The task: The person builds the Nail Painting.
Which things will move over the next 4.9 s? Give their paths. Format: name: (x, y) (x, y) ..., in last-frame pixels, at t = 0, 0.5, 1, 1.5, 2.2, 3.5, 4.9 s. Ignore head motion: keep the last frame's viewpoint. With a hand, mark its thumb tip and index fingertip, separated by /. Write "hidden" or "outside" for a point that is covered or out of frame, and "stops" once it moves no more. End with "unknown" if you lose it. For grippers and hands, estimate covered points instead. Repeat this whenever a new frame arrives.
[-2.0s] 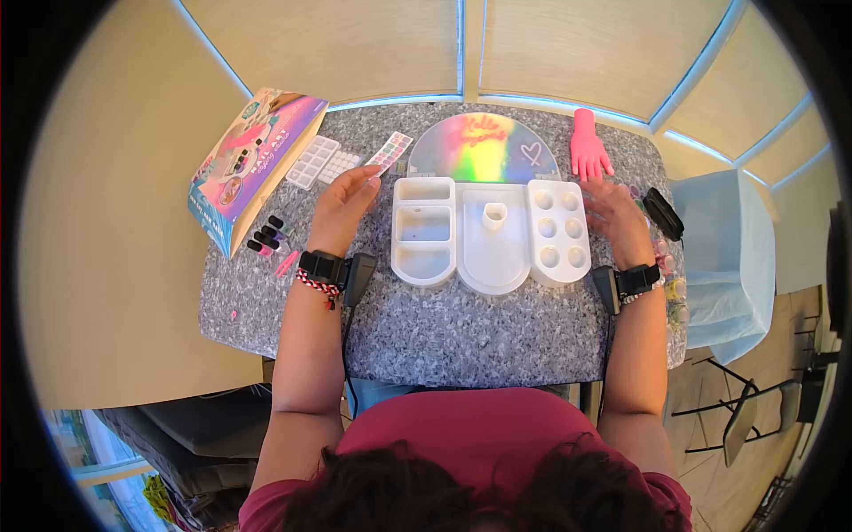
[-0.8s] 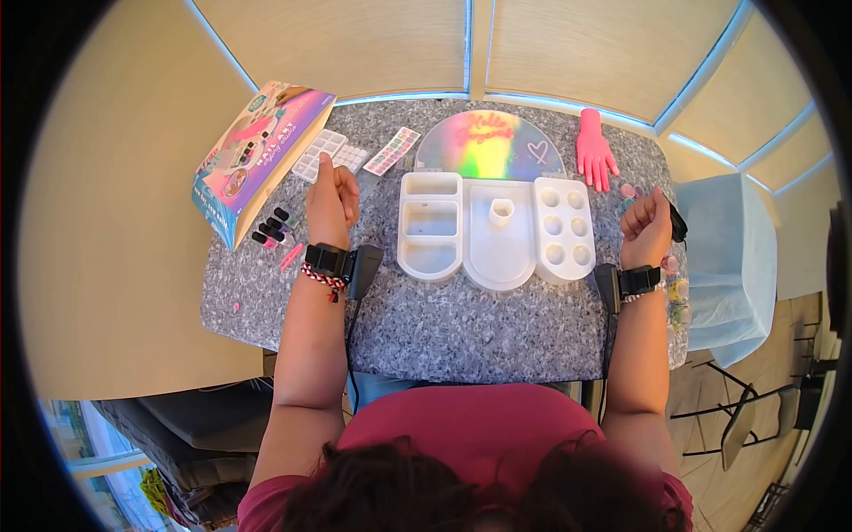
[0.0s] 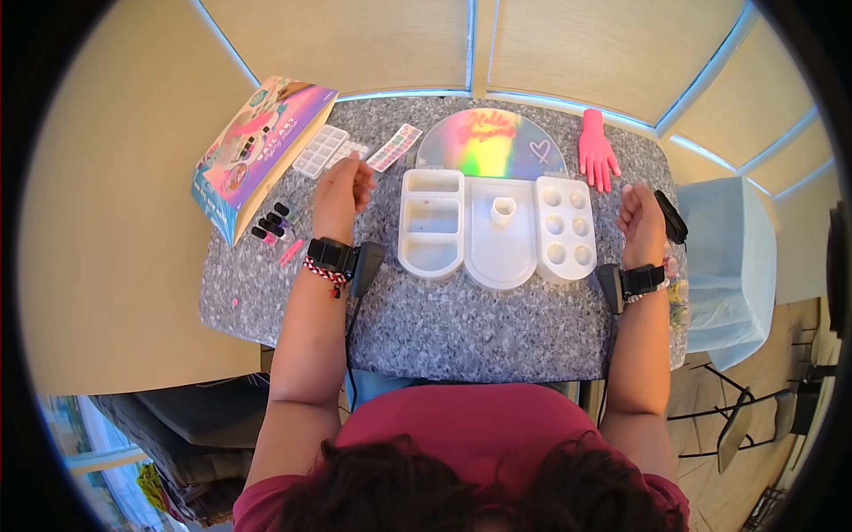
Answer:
holographic semicircular backboard: (490, 144) (490, 143) (492, 128) (496, 130) (496, 154) (494, 167) (493, 167)
left hand: (349, 150)/(367, 172) (405, 146)/(412, 152) (409, 149)/(413, 141) (401, 154)/(401, 134) (405, 172)/(411, 168) (409, 187)/(412, 162) (407, 197)/(411, 179)
right hand: (639, 179)/(634, 198) (596, 167)/(578, 167) (580, 167)/(570, 166) (585, 170)/(584, 159) (579, 179)/(577, 174) (619, 194)/(617, 183) (644, 192)/(639, 187)

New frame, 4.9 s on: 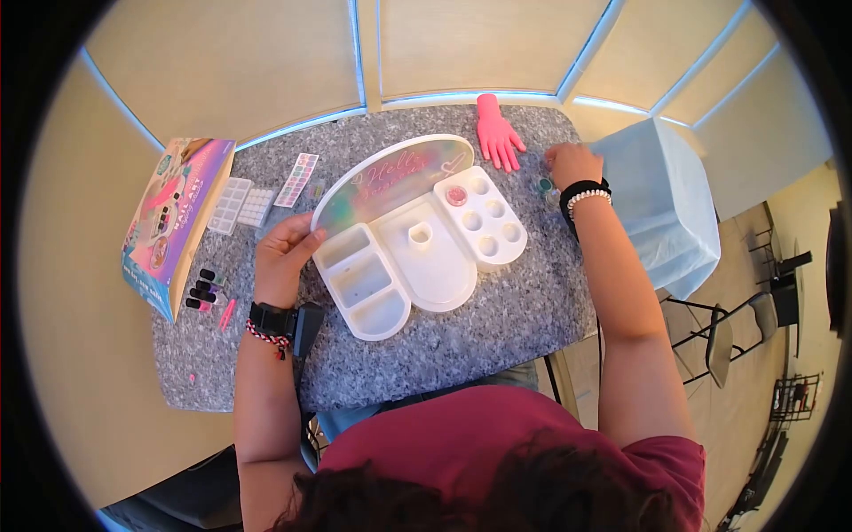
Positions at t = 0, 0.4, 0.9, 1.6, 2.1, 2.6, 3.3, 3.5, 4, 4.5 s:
purple glitter pot: hidden (531, 164) (477, 181) (478, 190) stops
blue glitter pot: hidden hidden hidden (548, 181) (472, 217) (466, 224) stops
teal glitter pot: hidden hidden hidden hidden hidden hidden (501, 200) (496, 204) (487, 219) (487, 219)
silver glitter pot: hidden hidden hidden hidden hidden hidden hidden hidden (553, 197) (480, 246)
right hand: (554, 159)/(548, 156) (533, 164)/(531, 158) (481, 187)/(474, 173) (543, 188)/(542, 173) (478, 222)/(470, 206) (543, 165)/(534, 155) (506, 204)/(496, 187) (500, 211)/(491, 196) (559, 195)/(550, 177) (494, 246)/(487, 231)

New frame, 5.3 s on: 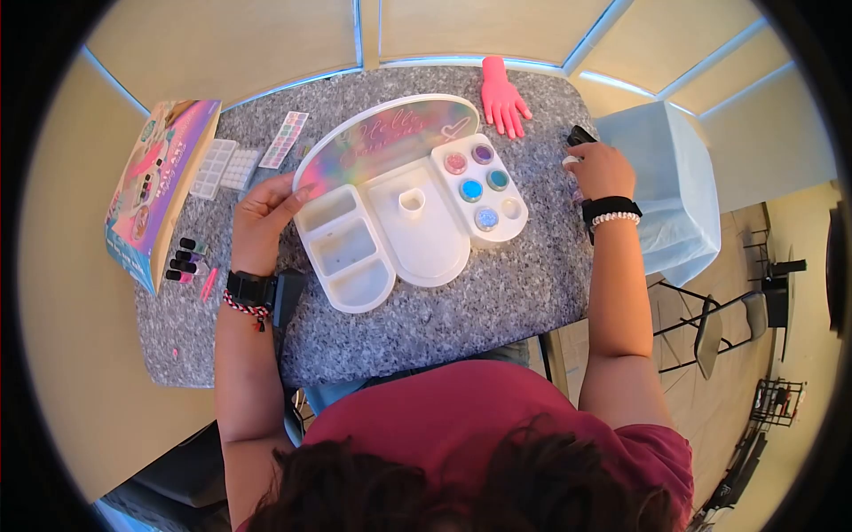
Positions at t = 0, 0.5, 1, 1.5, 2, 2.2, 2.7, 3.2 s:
white glitter pot: (570, 162) (514, 206) (503, 209) (495, 221) (495, 218) (486, 222) (489, 234) (482, 234)
pink nail polish bottle: (178, 275) (178, 275) (178, 275) (178, 275) (157, 280) (240, 249) (292, 254) (284, 240)
left hand: (299, 192)/(304, 174) (301, 194)/(304, 175) (299, 193)/(302, 171) (153, 274)/(144, 267) (152, 281)/(145, 278) (219, 259)/(209, 243) (282, 258)/(278, 234) (287, 244)/(278, 218)
right hand: (572, 163)/(572, 151) (519, 210)/(523, 194) (511, 216)/(511, 197) (496, 227)/(500, 205) (498, 202)/(496, 186) (486, 219)/(485, 200) (488, 249)/(473, 225) (485, 249)/(469, 232)

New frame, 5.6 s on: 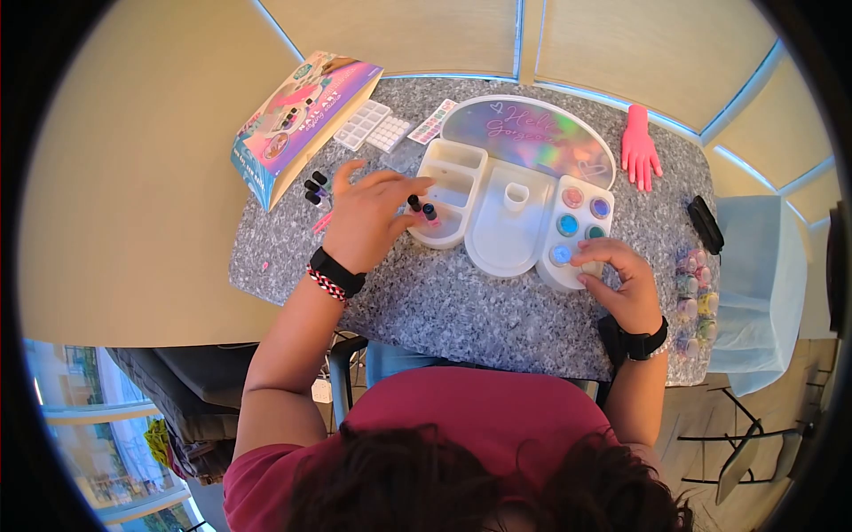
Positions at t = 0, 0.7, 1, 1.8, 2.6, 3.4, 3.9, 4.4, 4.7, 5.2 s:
purple nail polish bottle: (317, 189) (317, 189) (316, 182) (312, 160) (437, 208) (447, 214) stops
mint nail polish bottle: (324, 181) (324, 181) (324, 181) (324, 181) (324, 181) (418, 211) (469, 216) (462, 214) stops
pale nail polish bottle: (318, 201) (318, 201) (318, 201) (318, 201) (318, 201) (318, 201) (318, 201) (361, 209) (423, 223) (430, 227)
left hand: (416, 216)/(428, 183) (430, 219)/(437, 191) (336, 180)/(324, 158) (293, 151)/(291, 146) (437, 200)/(435, 183) (378, 203)/(380, 193) (311, 186)/(297, 173) (348, 210)/(341, 199) (411, 226)/(405, 213) (323, 218)/(314, 207)
right hand: (586, 279)/(578, 258) (586, 279)/(579, 258) (585, 279)/(577, 258) (586, 278)/(579, 259) (587, 280)/(583, 256) (463, 240)/(460, 205) (450, 227)/(456, 205) (450, 218)/(451, 189) (463, 227)/(466, 205) (477, 231)/(479, 212)

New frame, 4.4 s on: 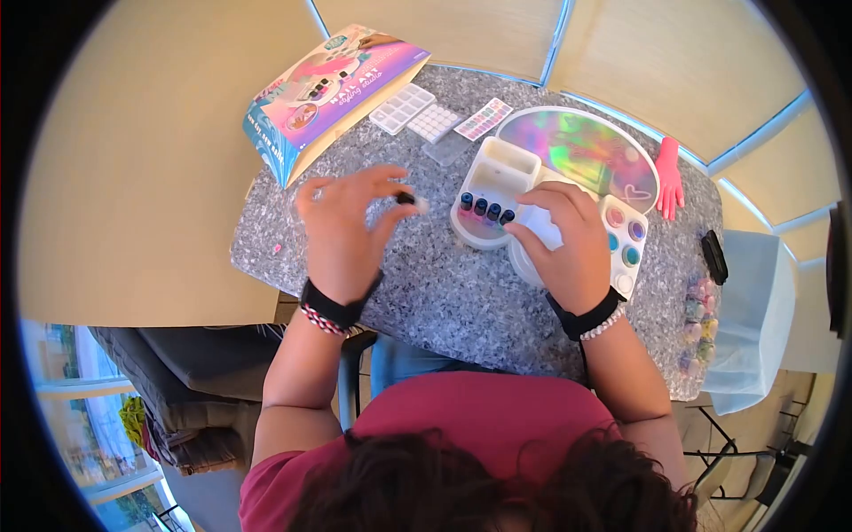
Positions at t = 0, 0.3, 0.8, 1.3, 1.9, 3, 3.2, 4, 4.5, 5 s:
pale nail polish bottle: (410, 201) (469, 223) (469, 234) stops
thin pink nail tools: (356, 206) (356, 206) (358, 204) (474, 248) (501, 236) (525, 257) stops
dark sequin jar: hidden hidden hidden hidden hidden (707, 350) (714, 347) (633, 333) (617, 330) (619, 334)
yellow sequin jar: hidden hidden hidden hidden hidden (713, 330) (713, 330) (715, 332) (636, 333) (636, 332)
left hand: (407, 202)/(402, 188) (473, 228)/(470, 214) (359, 204)/(349, 191) (452, 251)/(447, 243) (468, 258)/(451, 200) (602, 252)/(603, 251) (636, 312)/(643, 307) (620, 339)/(630, 330) (612, 333)/(622, 322) (608, 336)/(616, 327)
right hand: (516, 226)/(525, 197) (531, 238)/(543, 218) (542, 244)/(552, 227) (513, 264)/(514, 246) (516, 243)/(524, 235) (713, 354)/(716, 349) (719, 351)/(722, 346) (714, 330)/(723, 310) (635, 345)/(645, 324) (634, 344)/(644, 329)

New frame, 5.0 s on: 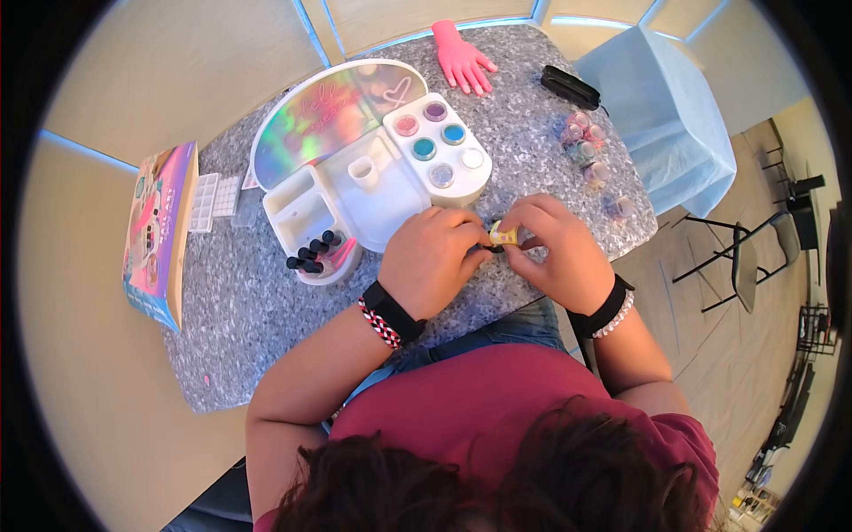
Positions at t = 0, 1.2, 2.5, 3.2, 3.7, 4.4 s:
yellow sequin jar: (503, 234) (491, 228) (493, 241) (489, 241) (489, 241) (487, 248)
pink sequin jar: hidden hidden (508, 227) (495, 232) (498, 230) (496, 241)
left hand: (482, 256)/(482, 242) (482, 249)/(472, 228) (473, 257)/(483, 230) (465, 266)/(477, 239) (473, 267)/(482, 236) (477, 268)/(480, 244)

